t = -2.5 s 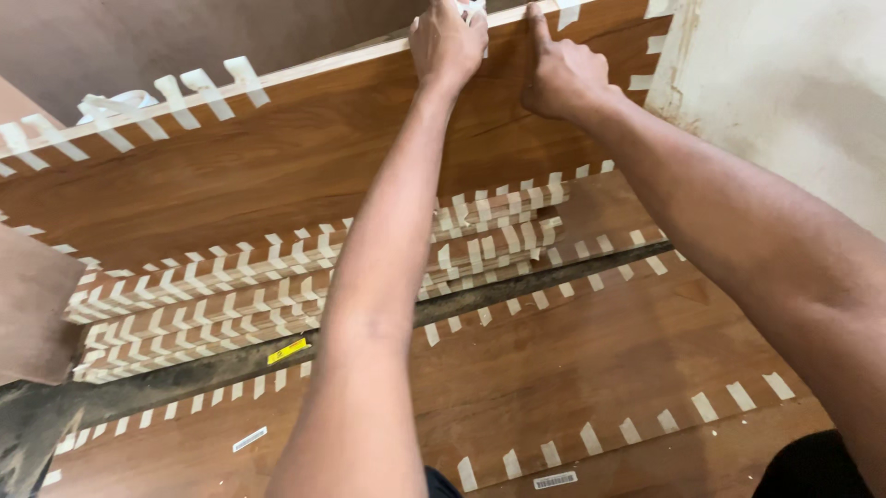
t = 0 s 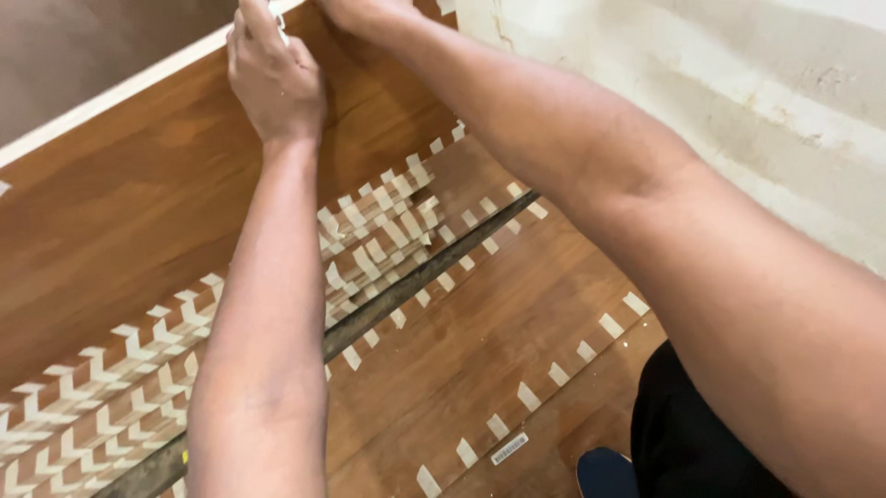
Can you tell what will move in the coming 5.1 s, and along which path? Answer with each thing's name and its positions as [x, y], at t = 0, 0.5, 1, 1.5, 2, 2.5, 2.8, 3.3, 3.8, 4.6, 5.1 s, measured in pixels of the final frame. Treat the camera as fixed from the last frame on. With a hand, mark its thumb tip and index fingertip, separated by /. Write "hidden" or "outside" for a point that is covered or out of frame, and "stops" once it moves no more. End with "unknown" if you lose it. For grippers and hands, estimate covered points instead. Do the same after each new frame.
long brown laminated plywood panel: [159, 208] [153, 178] [82, 279] [90, 289] [50, 287] [69, 284] [67, 270] [101, 280] [83, 285] [117, 287] [143, 279]
crumpled wad of masking tape: [280, 22] outside [261, 18] [262, 34] [238, 23] [239, 40] [243, 21] [269, 44] [258, 27] [274, 46] [201, 74]
small bunch of masking tape strips: hidden hidden hidden hidden hidden [370, 71] [454, 191] [481, 109] [509, 22] [379, 25] [275, 27]
left hand: [274, 37]/[265, 9] [271, 13]/outside [265, 35]/[254, 10] [271, 56]/[248, 23] [250, 53]/[238, 14] [254, 79]/[242, 38] [258, 69]/[245, 27] [264, 69]/[256, 24] [250, 47]/[251, 18] [279, 74]/[261, 34] [229, 91]/[206, 61]

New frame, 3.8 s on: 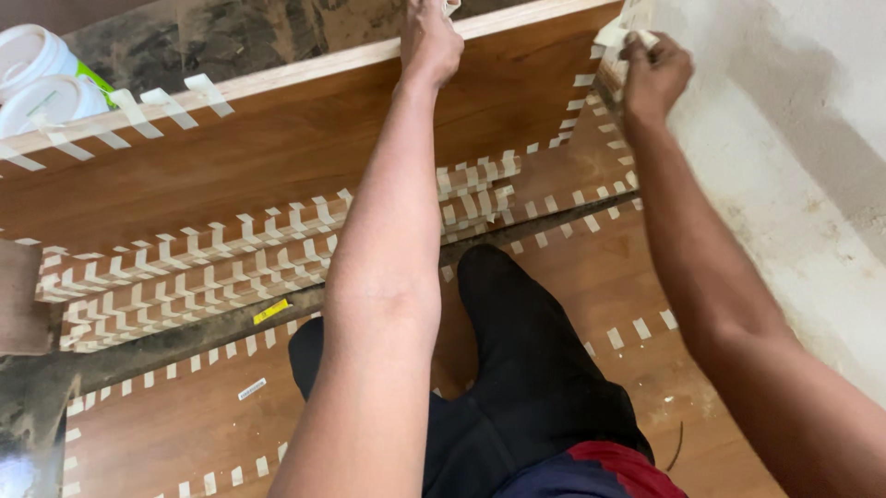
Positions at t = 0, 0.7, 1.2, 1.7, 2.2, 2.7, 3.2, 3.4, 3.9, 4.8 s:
long brown laminated plywood panel: [298, 149] [311, 157] [332, 156] [310, 168] [297, 184] [278, 196] [326, 173] [323, 160] [333, 159] [313, 159]
crumpled wad of masking tape: [451, 6] [455, 19] [409, 31] [339, 38] [275, 110] hidden hidden hidden [294, 48] [287, 55]
small bunch of masking tape strips: [630, 40] [534, 22] [465, 10] [429, 0] hidden hidden hidden hidden hidden hidden
curled masking tape strips: hidden hidden hidden hidden hidden hidden hidden [252, 103] [271, 147] [235, 150]
left hand: [442, 18]/outside [451, 40]/[449, 9] [422, 47]/[414, 23] [357, 40]/[349, 41] [287, 93]/[282, 98] [276, 103]/[284, 101] [238, 117]/[198, 81] [263, 112]/[252, 95] [271, 138]/[276, 155] [245, 143]/[250, 163]

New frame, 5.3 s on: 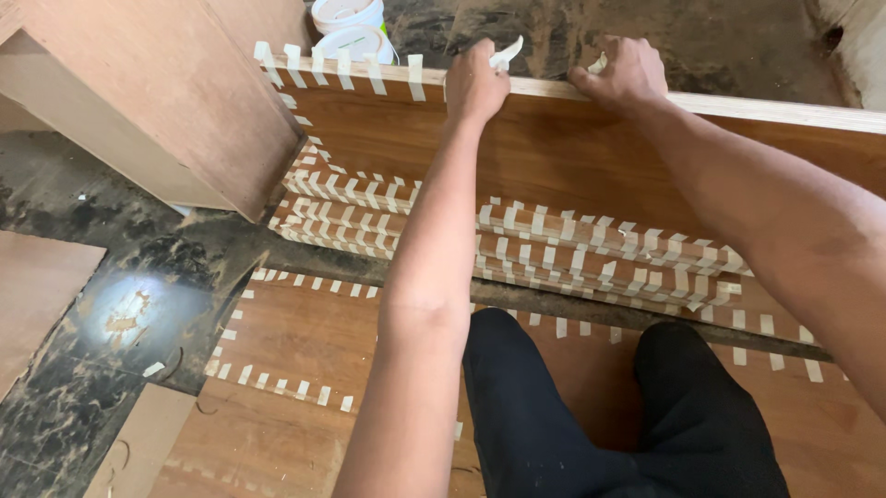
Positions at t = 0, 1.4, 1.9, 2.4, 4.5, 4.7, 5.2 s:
long brown laminated plywood panel: [561, 155] [591, 171] [581, 169] [549, 170] [558, 169] [559, 169] [551, 167]
crumpled wad of masking tape: [598, 64] [621, 47] [597, 57] [542, 46] [518, 78] [526, 52] [518, 58]
curled masking tape strips: [507, 54] [613, 30] hidden hidden hidden hidden hidden
left hand: [499, 64]/[491, 61] [634, 50]/[601, 48] [509, 79]/[485, 47] [494, 94]/[471, 74] [462, 84]/[485, 54] [470, 93]/[484, 76] [472, 77]/[472, 83]
right hand: [574, 74]/[596, 59] [611, 62]/[620, 55] [588, 56]/[603, 69] [540, 62]/[559, 57] [521, 76]/[533, 73] [523, 66]/[535, 59] [513, 69]/[529, 59]

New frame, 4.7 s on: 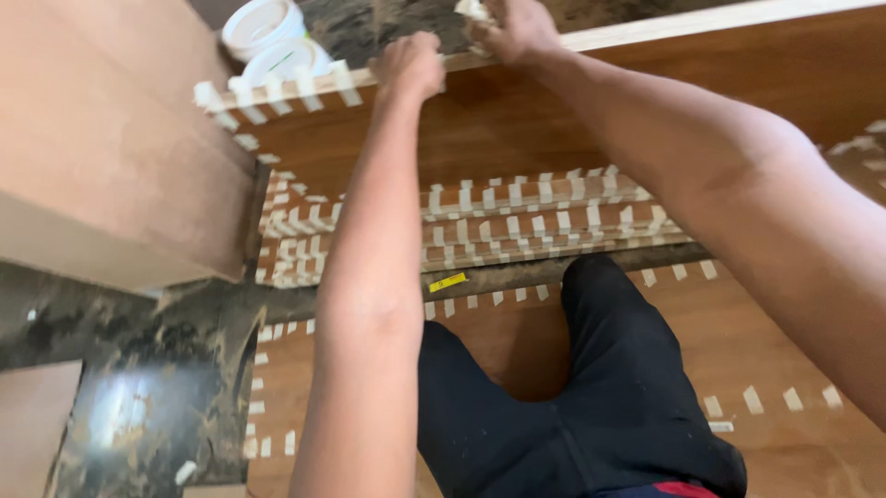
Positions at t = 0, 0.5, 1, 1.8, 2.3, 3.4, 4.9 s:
long brown laminated plywood panel: [540, 122] [533, 122] [524, 120] stops
crumpled wad of masking tape: [473, 12] [468, 20] [467, 15] [471, 19] [478, 29] [478, 38] [489, 25]
loose bunch of masking tape strips: hidden hidden hidden [432, 66] [403, 90] [403, 101] [375, 117]
left hand: [428, 71]/[437, 51] [426, 54]/[426, 61] [425, 54]/[434, 39] [418, 26]/[420, 33] [436, 120]/[438, 132] [411, 72]/[397, 85] [370, 71]/[354, 70]
right hand: [474, 27]/[483, 17] [467, 32]/[479, 18] [467, 29]/[476, 15] [466, 26]/[485, 16] [474, 35]/[485, 22] [473, 57]/[499, 47] [483, 48]/[503, 32]

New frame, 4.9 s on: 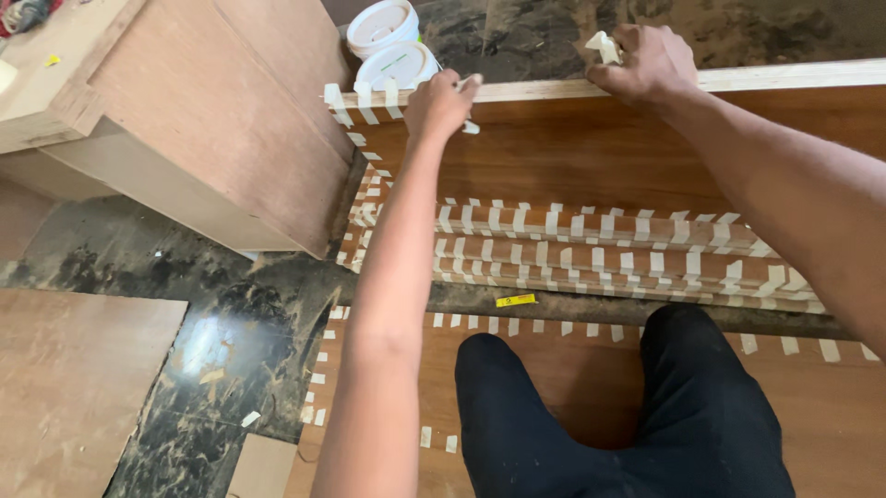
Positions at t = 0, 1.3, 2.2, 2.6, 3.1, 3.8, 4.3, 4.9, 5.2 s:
long brown laminated plywood panel: [623, 152] [617, 151] [622, 154] [618, 153] [607, 154] [621, 154] [621, 156] [618, 152] [594, 162]
crumpled wad of masking tape: [604, 47] [600, 50] [600, 57] [598, 55] [600, 55] [601, 49] [609, 53] [604, 50] [475, 48]
loose bunch of masking tape strips: [469, 125] [463, 102] [461, 106] [464, 112] [456, 123] [413, 120] [450, 207] [414, 130] [412, 124]
left hand: [473, 79]/[457, 76] [454, 80]/[454, 82] [461, 81]/[457, 85] [460, 75]/[456, 84] [457, 120]/[450, 140] [411, 89]/[421, 70] [445, 161]/[439, 181] [386, 92]/[384, 105] [390, 115]/[402, 116]
right hand: [593, 70]/[618, 54] [588, 76]/[620, 66] [593, 77]/[614, 63] [588, 74]/[614, 68] [589, 77]/[622, 72] [592, 75]/[620, 59] [592, 75]/[626, 64] [590, 63]/[630, 65] [476, 69]/[506, 54]

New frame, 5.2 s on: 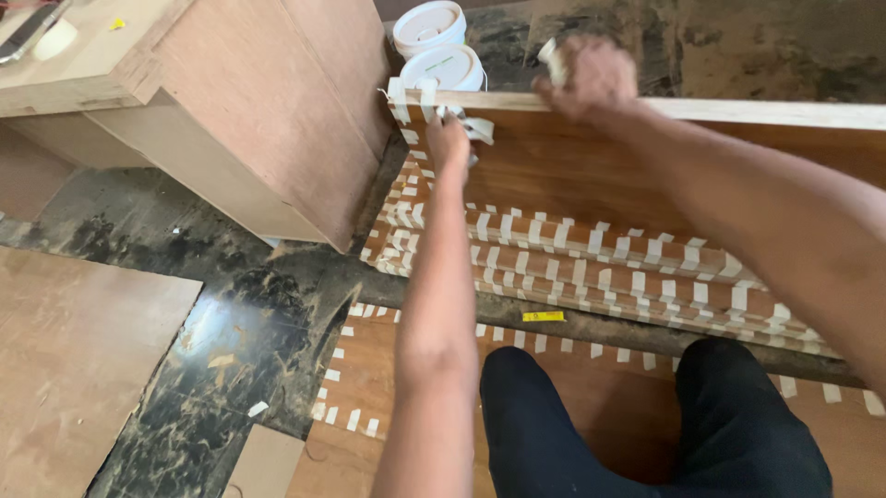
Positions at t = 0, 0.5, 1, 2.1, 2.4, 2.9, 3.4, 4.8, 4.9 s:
long brown laminated plywood panel: [658, 187] [643, 178] [633, 175] [622, 176] [622, 175] [634, 179] [648, 188] [719, 185] [734, 190]
crumpled wad of masking tape: [552, 59] [556, 68] [551, 71] [548, 74] [547, 77] [555, 77] [561, 78] [612, 94] [625, 123]
loose bunch of masking tape strips: [471, 127] [420, 134] [414, 76] [382, 125] [394, 125] [397, 98] [436, 71] [578, 98] [606, 94]
left hand: [452, 116]/[461, 119] [398, 128]/[403, 131] [422, 81]/[397, 74] [363, 83]/[377, 108] [382, 95]/[385, 104] [409, 96]/[406, 111] [450, 73]/[436, 68] [580, 84]/[575, 69] [623, 85]/[619, 77]
right hand: [551, 80]/[582, 69] [544, 87]/[574, 77] [541, 93]/[563, 68] [538, 92]/[564, 85] [533, 93]/[562, 87] [548, 94]/[572, 91] [555, 95]/[581, 96] [616, 60]/[605, 37] [633, 71]/[613, 35]

